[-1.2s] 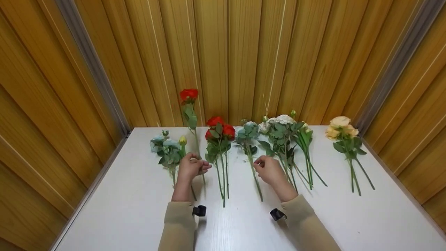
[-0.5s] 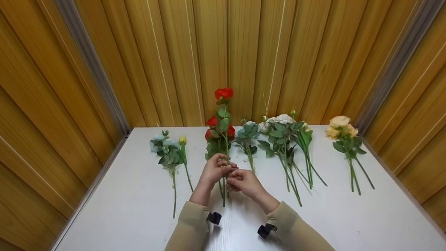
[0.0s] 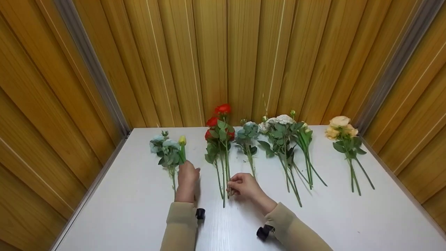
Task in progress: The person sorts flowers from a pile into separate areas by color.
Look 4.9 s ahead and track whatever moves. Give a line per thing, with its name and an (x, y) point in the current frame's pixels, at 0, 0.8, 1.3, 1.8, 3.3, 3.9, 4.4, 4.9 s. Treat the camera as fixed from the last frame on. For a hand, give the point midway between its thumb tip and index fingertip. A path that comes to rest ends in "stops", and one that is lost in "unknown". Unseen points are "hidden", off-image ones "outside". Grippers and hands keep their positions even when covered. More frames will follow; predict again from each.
yellow tulip: (184, 157) (186, 157) (188, 155) (189, 143) (254, 125) (307, 137) (317, 148) (315, 152)
left hand: (200, 169) (191, 178) (192, 178) (197, 168) (188, 166) (169, 179) (174, 180) (181, 181)
right hand: (232, 187) (230, 193) (230, 193) (232, 189) (259, 162) (309, 159) (320, 168) (320, 175)

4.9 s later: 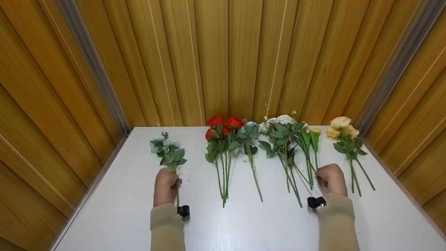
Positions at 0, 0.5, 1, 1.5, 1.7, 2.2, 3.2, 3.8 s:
light blue flower stem: (172, 160) (172, 159) (173, 149) (184, 138) (194, 135) (237, 135) (260, 145) (261, 146)
left hand: (181, 181) (181, 178) (183, 167) (197, 157) (208, 156) (245, 155) (264, 179) (266, 181)

